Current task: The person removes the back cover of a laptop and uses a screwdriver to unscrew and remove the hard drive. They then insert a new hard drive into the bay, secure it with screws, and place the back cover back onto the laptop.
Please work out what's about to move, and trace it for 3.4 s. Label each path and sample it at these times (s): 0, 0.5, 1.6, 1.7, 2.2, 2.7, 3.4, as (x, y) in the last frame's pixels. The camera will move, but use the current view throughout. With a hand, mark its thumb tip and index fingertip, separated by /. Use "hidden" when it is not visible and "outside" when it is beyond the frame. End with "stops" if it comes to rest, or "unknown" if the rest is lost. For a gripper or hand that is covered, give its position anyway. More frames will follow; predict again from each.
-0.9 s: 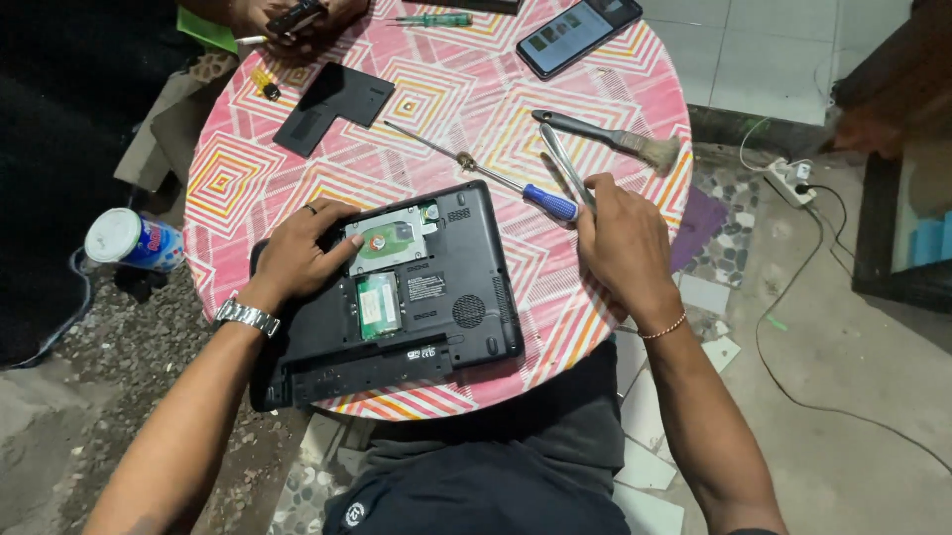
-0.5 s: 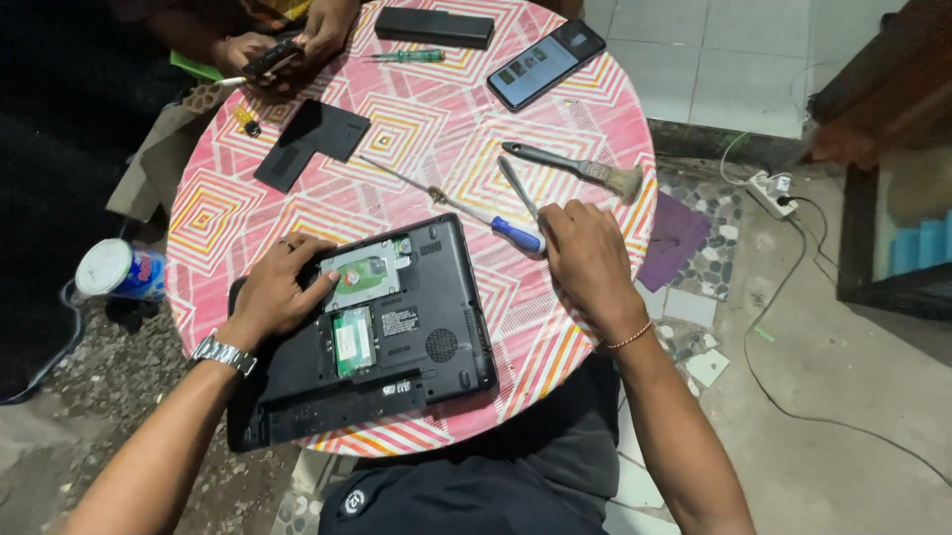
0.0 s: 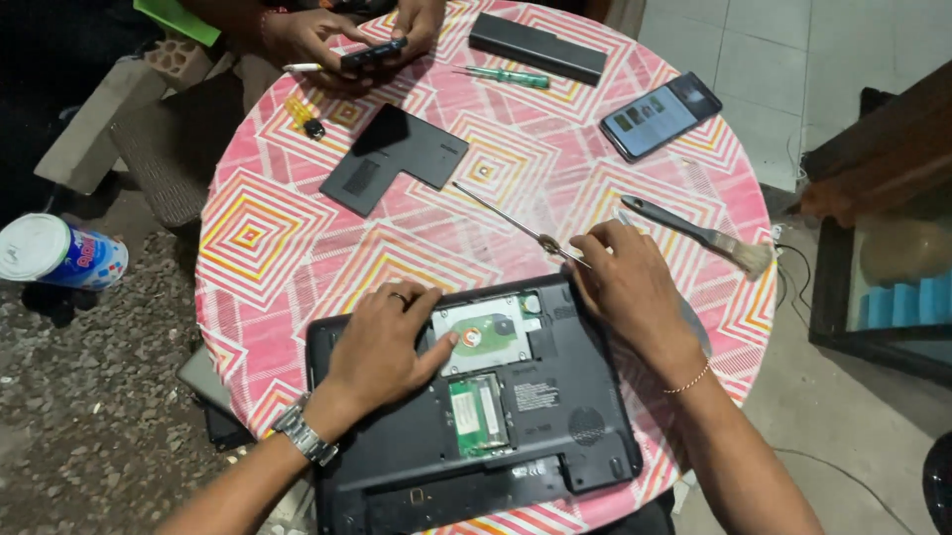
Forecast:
black L-shaped laptop back cover: (393, 152) (393, 152) (473, 317) (474, 320) (484, 320) (336, 295) (364, 224)
left hand: (456, 332)/(439, 291) (398, 214)/(371, 178) (446, 355)/(426, 269) (451, 365)/(430, 285) (458, 363)/(440, 284) (338, 336)/(279, 314) (353, 253)/(313, 220)
right hand: (572, 261)/(581, 240) (530, 211)/(534, 207) (558, 209)/(561, 196) (553, 215)/(554, 200) (534, 234)/(536, 222) (541, 239)/(547, 227) (542, 250)/(554, 242)

